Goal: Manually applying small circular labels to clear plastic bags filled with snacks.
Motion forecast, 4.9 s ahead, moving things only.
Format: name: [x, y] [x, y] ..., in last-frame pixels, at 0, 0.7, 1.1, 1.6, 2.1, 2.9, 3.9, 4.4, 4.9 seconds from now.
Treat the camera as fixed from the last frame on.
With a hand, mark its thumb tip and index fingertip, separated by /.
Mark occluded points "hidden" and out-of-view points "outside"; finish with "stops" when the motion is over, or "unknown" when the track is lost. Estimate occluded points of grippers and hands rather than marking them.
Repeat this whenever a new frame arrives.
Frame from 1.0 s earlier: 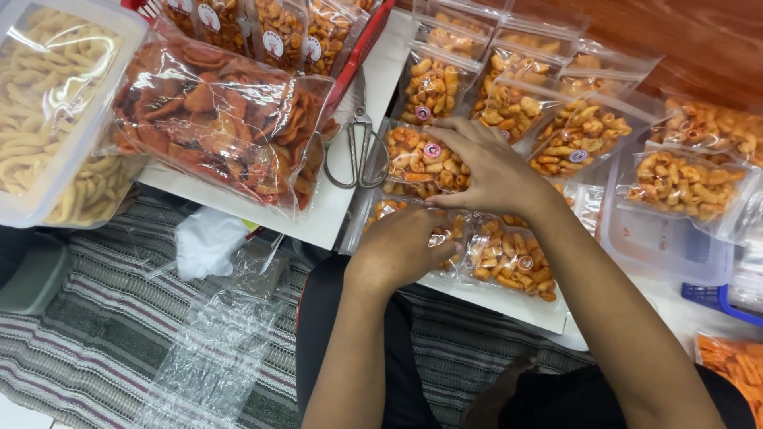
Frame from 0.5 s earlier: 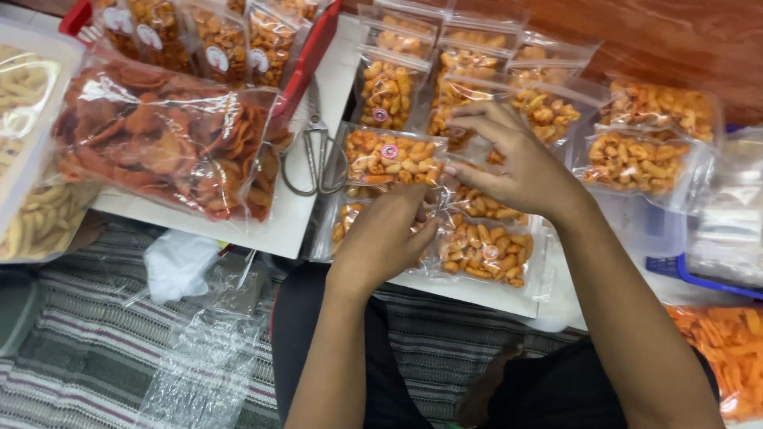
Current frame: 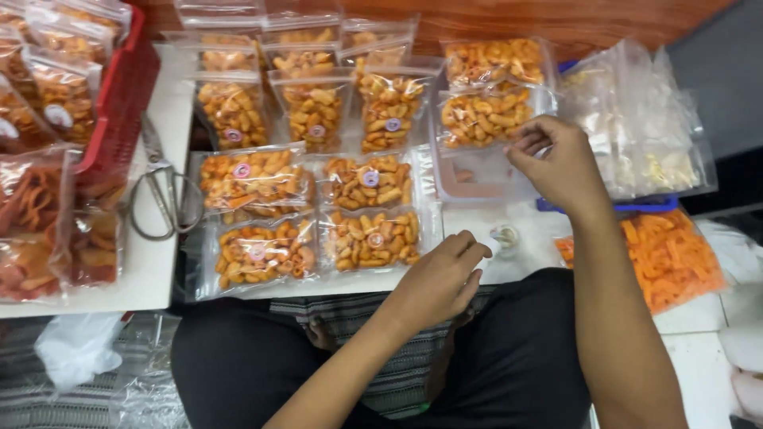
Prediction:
small round green label: hidden [495, 232] [504, 233] [507, 230] [506, 228] [517, 227] [515, 221] [514, 217] [527, 206]
left hand: [479, 273]/[487, 258] [503, 235]/[501, 226] [500, 231]/[502, 223] [507, 236]/[500, 225] [509, 233]/[500, 220] [508, 230]/[506, 219] [505, 215]/[502, 214] [507, 216]/[512, 216] [491, 144]/[495, 121]
right hand: [509, 152]/[515, 137] [527, 197]/[527, 197] [511, 243]/[510, 239] [509, 240]/[510, 234] [513, 239]/[514, 234] [526, 228]/[526, 231] [515, 220]/[513, 225] [523, 221]/[517, 222] [530, 208]/[530, 215]

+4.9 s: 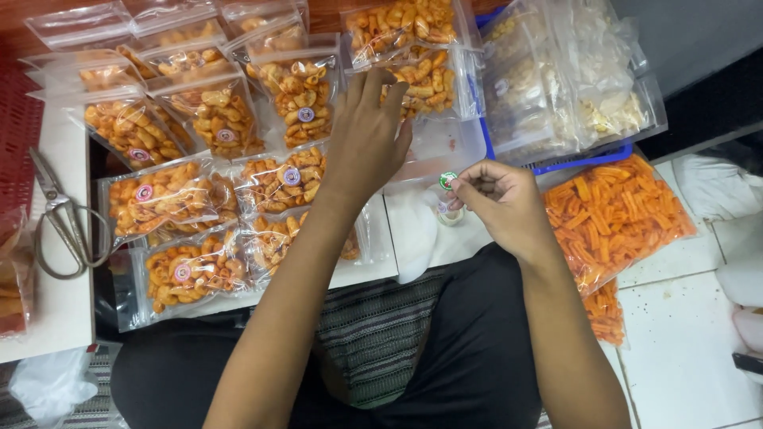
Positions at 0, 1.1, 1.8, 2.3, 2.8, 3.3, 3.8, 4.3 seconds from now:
clear bag of orange snacks: [415, 82] [424, 129] [380, 196] [382, 203] stops
small round green label: [448, 180] [466, 171] [395, 216] [387, 220] stops
left hand: [404, 118]/[402, 92] [443, 162]/[431, 126] [355, 183]/[360, 165] [353, 194]/[365, 175] [357, 193]/[374, 170] [357, 192]/[382, 182] [386, 216]/[394, 184] [387, 226]/[388, 181]
right hand: [452, 182]/[453, 189] [472, 172]/[469, 178] [407, 212]/[404, 224] [400, 212]/[397, 231] [397, 214]/[394, 228] [397, 219]/[397, 231] [398, 221]/[404, 233] [399, 220]/[414, 232]

